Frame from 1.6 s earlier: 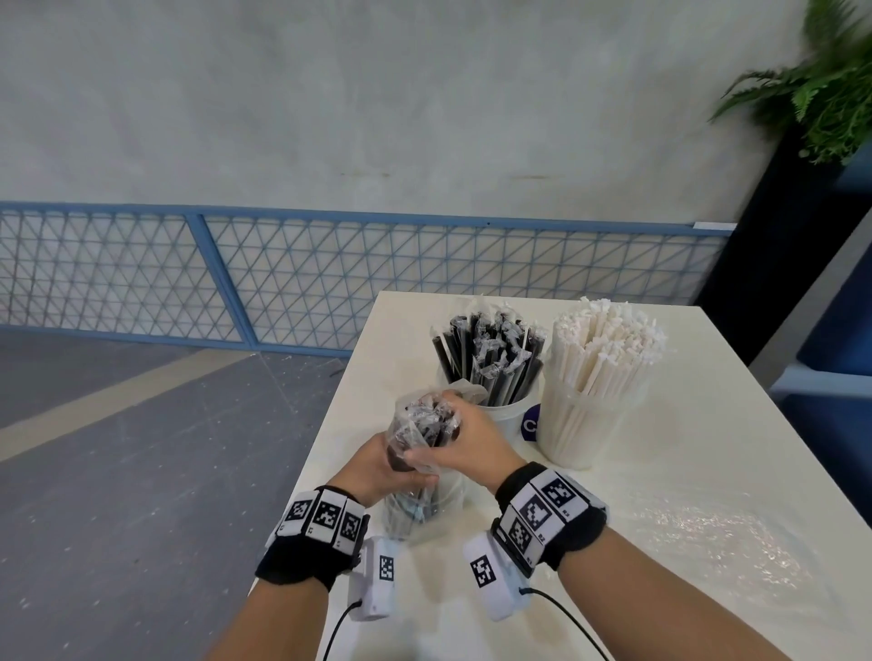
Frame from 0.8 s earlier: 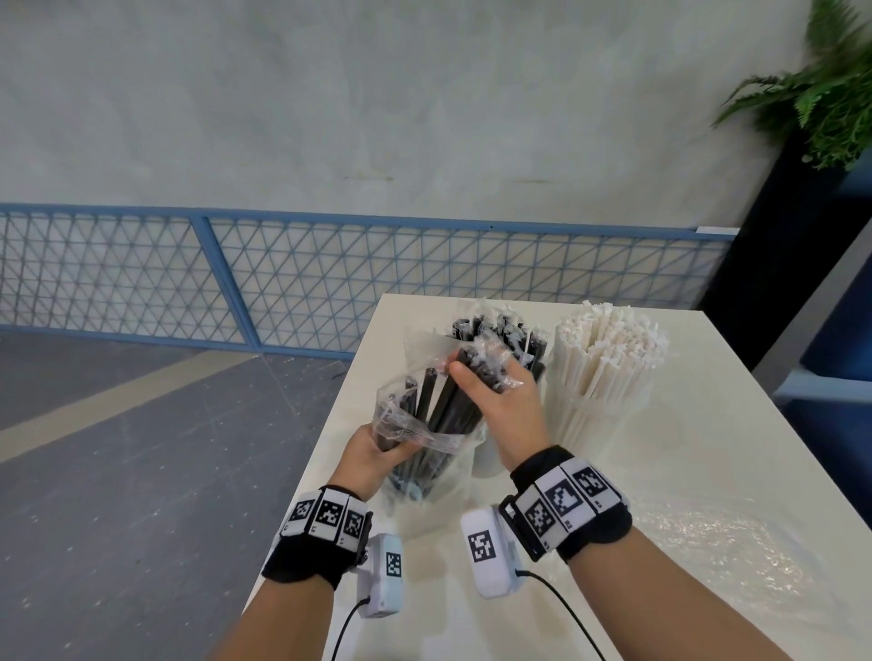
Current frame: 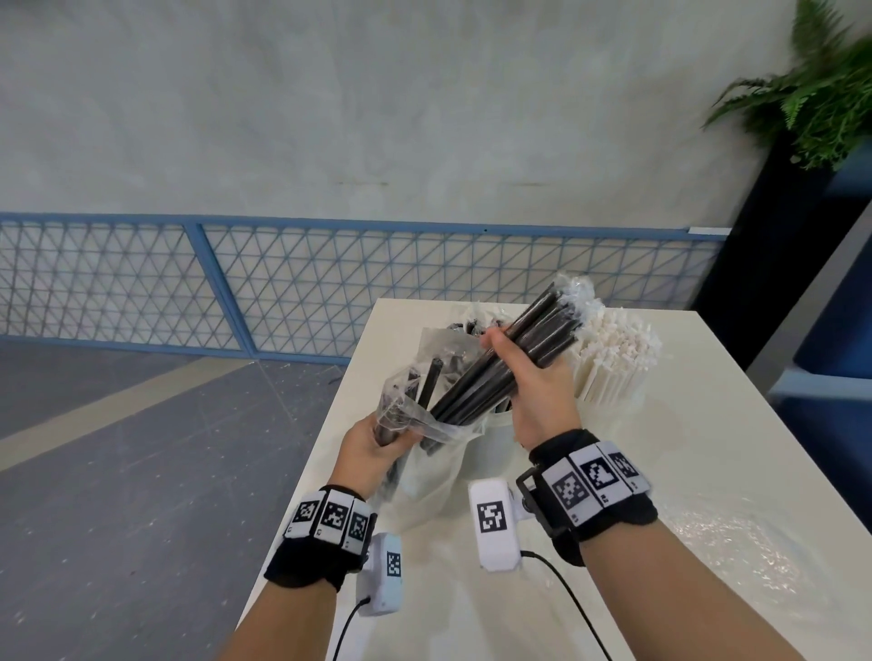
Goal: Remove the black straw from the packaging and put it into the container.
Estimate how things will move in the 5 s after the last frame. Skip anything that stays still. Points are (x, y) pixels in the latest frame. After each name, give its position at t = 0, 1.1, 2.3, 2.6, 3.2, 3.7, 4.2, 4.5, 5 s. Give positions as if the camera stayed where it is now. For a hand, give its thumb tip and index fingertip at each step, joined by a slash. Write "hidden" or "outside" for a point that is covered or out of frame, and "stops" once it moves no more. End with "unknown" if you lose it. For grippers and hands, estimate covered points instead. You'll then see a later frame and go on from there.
clear plastic straw bag: (425, 443) (387, 417) (402, 417) (425, 396) (436, 414) (385, 419) stops
bunch of wrapped black straws: (501, 364) (517, 348) (497, 369) (515, 367) hidden hidden hidden hidden hidden
bunch of wrapped black straws: (405, 423) (363, 431) (379, 431) (415, 437) (457, 402) (544, 310) (495, 348) (486, 363) (477, 372)
left hand: (418, 431)/(413, 424) (377, 427)/(374, 422) (396, 420)/(393, 421) (424, 441)/(427, 415) (454, 459)/(443, 402) (389, 433)/(386, 430) (384, 417)/(378, 405) stops
right hand: (493, 336)/(493, 332) (493, 338)/(517, 319) (498, 342)/(494, 318) (404, 418)/(413, 377) (459, 358)/(451, 349) (578, 238)/(610, 208) (479, 301)/(487, 284) (469, 320)/(474, 314) (480, 337)/(472, 311)

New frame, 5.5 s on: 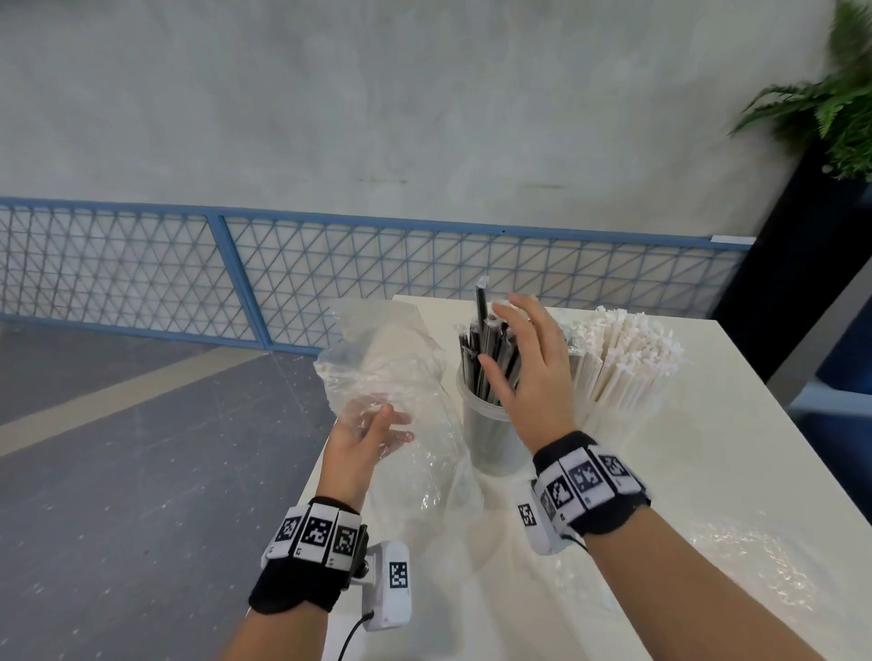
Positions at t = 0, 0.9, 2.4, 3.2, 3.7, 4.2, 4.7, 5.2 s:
clear plastic straw bag: (395, 409) (426, 450) (774, 557) (795, 573) (587, 469) stops
left hand: (387, 405)/(392, 404) (392, 431)/(336, 408) (620, 520)/(616, 487) (696, 632)/(661, 526) (633, 509)/(593, 473) (503, 410)/(461, 353) (509, 399)/(488, 327) (502, 355)/(484, 310)
right hand: (486, 351)/(497, 313) (512, 494)/(511, 482) (730, 597)/(738, 536) (754, 627)/(781, 548) (712, 535)/(720, 492) (507, 405)/(565, 340) (487, 378)/(531, 321) (512, 336)/(525, 307)

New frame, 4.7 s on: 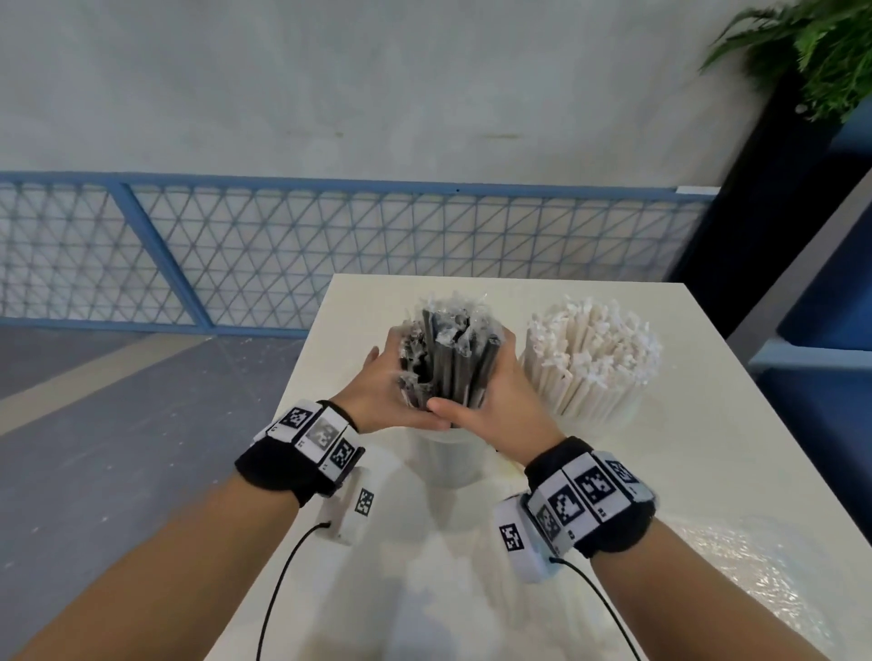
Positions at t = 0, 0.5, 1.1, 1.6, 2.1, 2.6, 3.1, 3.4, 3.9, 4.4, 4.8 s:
left hand: (456, 425)/(429, 329) (447, 367)/(421, 310) (474, 371)/(426, 277) (472, 391)/(454, 297) (454, 420)/(415, 315) (461, 353)/(422, 277) (460, 341)/(444, 291) (441, 334)/(445, 293) (442, 343)/(443, 302) (442, 379)/(430, 351) (464, 441)/(461, 415)
right hand: (429, 399)/(481, 319) (456, 345)/(472, 305) (453, 346)/(517, 268) (460, 349)/(450, 310) (428, 398)/(491, 295) (462, 330)/(480, 274) (464, 338)/(467, 298) (458, 347)/(455, 304) (466, 351)/(457, 306) (513, 390)/(497, 377) (528, 438)/(519, 433)

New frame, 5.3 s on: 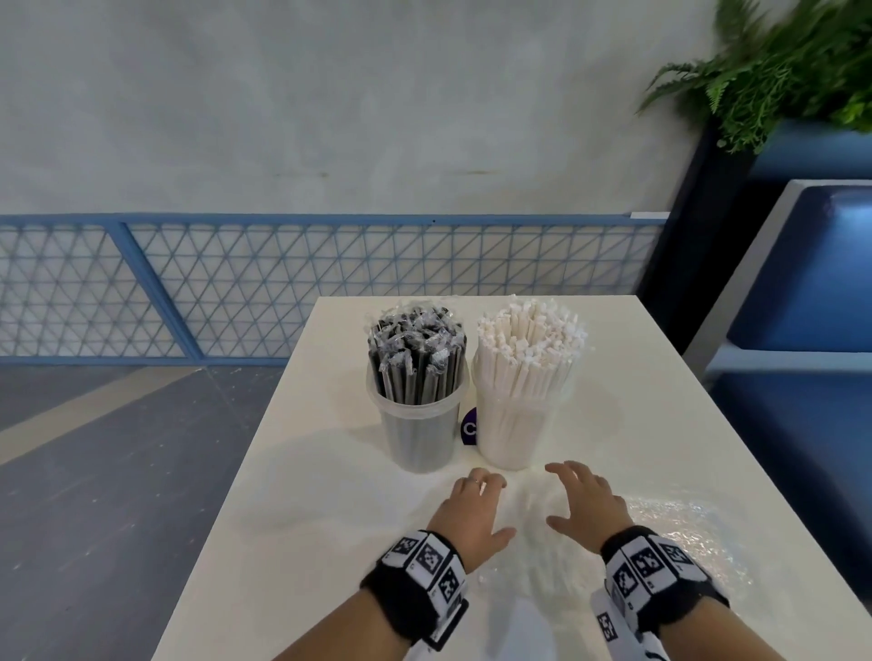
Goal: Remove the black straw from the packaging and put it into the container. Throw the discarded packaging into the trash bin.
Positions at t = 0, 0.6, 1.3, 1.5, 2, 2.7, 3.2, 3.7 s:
clear plastic straw bag: (552, 545) (571, 558) (549, 500) (546, 448) (582, 428) (707, 509) (830, 597) hidden
clear plastic straw bag: (681, 542) (681, 542) (542, 523) (533, 470) (558, 447) (667, 515) (753, 592) hidden
left hand: (512, 524)/(502, 481) (541, 554)/(541, 551) (524, 474)/(480, 422) (546, 500)/(447, 427) (532, 465)/(531, 443) (603, 460)/(643, 459) (737, 520)/(726, 491) unknown
right hand: (546, 514)/(546, 462) (583, 548)/(563, 489) (580, 492)/(593, 489) (596, 460)/(612, 450) (613, 495)/(583, 471) (736, 501)/(737, 481) outside/(868, 541) unknown

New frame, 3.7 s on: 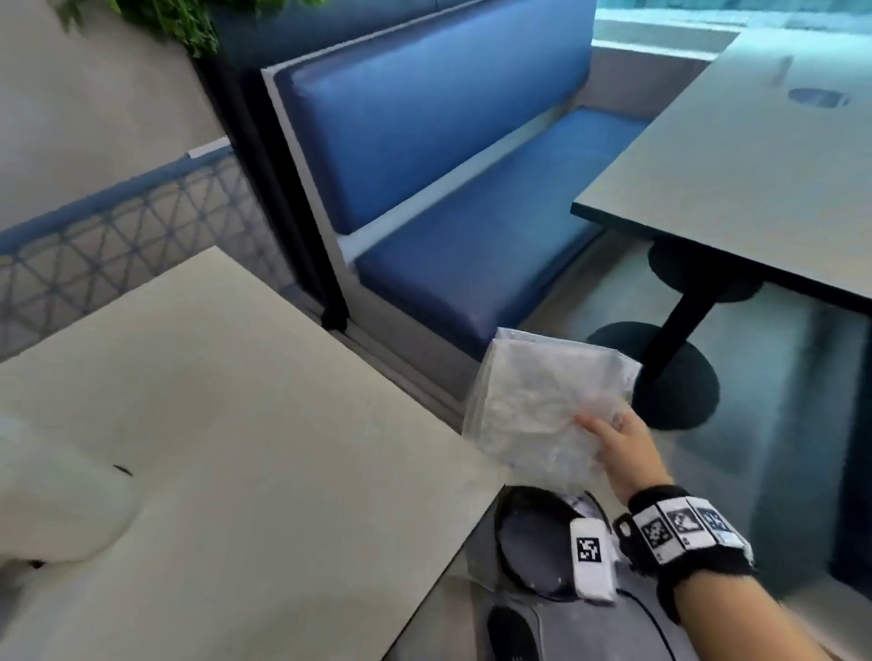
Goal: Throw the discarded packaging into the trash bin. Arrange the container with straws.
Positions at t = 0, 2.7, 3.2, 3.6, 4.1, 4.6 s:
plastic container of white straws: (54, 491) (54, 491) (54, 491) (54, 491) (13, 468) (35, 347)

